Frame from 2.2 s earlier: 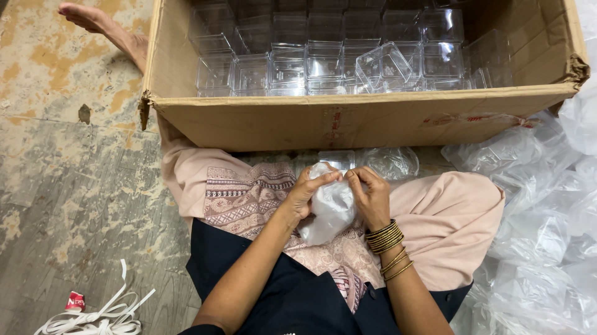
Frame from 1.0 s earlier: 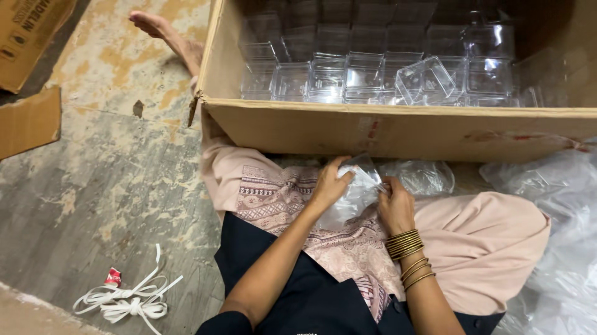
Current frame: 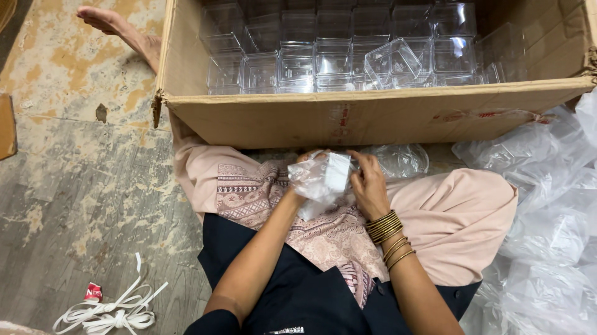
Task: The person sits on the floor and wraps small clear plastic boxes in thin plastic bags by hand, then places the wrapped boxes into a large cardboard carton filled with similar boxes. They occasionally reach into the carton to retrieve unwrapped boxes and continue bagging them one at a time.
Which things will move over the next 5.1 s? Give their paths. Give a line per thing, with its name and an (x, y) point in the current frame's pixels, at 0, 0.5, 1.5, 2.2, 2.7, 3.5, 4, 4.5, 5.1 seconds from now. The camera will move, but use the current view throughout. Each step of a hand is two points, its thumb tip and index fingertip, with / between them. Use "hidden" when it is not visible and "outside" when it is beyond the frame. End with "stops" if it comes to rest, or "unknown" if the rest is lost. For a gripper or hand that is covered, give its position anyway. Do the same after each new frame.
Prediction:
small clear plastic box: (336, 174) (330, 185) hidden hidden hidden hidden hidden hidden hidden
bunch of thin plastic bags: (312, 205) (316, 210) (286, 178) (276, 148) (276, 159) (278, 171) (294, 189) (290, 183) (285, 194)
stack of clear plastic boxes: hidden hidden hidden hidden hidden (343, 24) (373, 165) (350, 168) (346, 164)
left hand: (326, 153)/(331, 153) (326, 155)/(332, 167) (305, 143)/(308, 145) (284, 134)/(286, 130) (290, 132)/(292, 131) (285, 133)/(292, 146) (322, 169)/(323, 168) (323, 177)/(324, 158) (306, 168)/(308, 155)
right hand: (356, 173)/(352, 153) (349, 177)/(343, 168) outside unknown

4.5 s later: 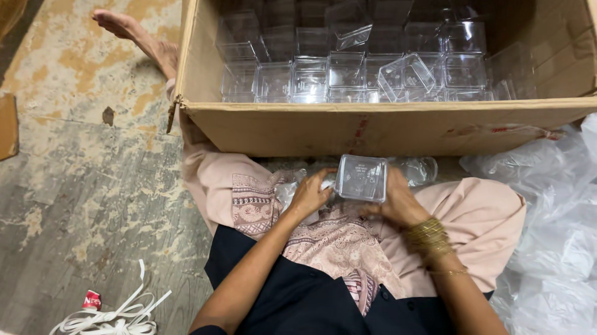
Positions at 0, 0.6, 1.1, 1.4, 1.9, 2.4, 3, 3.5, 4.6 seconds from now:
bunch of thin plastic bags: (298, 194) (296, 206) (309, 247) (313, 242) (316, 235) (316, 237) (317, 240) (317, 239) (313, 231)
small clear plastic box: hidden (418, 163) (332, 217) (331, 216) (333, 212) (341, 215) (333, 214) (330, 212) (343, 214)
left hand: (332, 189)/(333, 169) (317, 179)/(319, 166) (320, 228)/(334, 204) (324, 213)/(330, 197) (316, 211)/(327, 195) (325, 212)/(334, 196) (326, 213)/(336, 196) (324, 219)/(335, 197) (340, 218)/(339, 186)
right hand: (363, 207)/(375, 163) (398, 185)/(426, 160) (345, 247)/(355, 223) (345, 235)/(350, 207) (369, 207)/(378, 202) (345, 228)/(362, 181) (336, 239)/(345, 184) stops

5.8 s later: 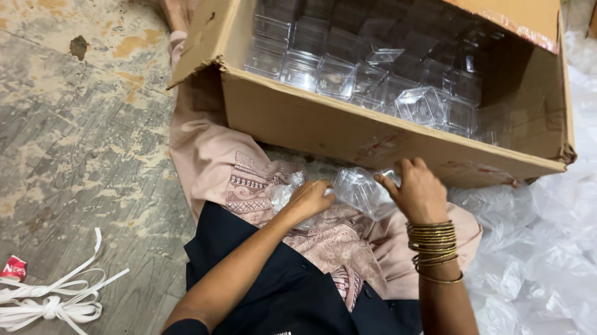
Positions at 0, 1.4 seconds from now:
bunch of thin plastic bags: (287, 194) (321, 201)
small clear plastic box: (381, 195) (400, 193)
left hand: (332, 195)/(331, 186) (325, 169)/(333, 163)
right hand: (379, 169)/(400, 163) (388, 210)/(409, 157)

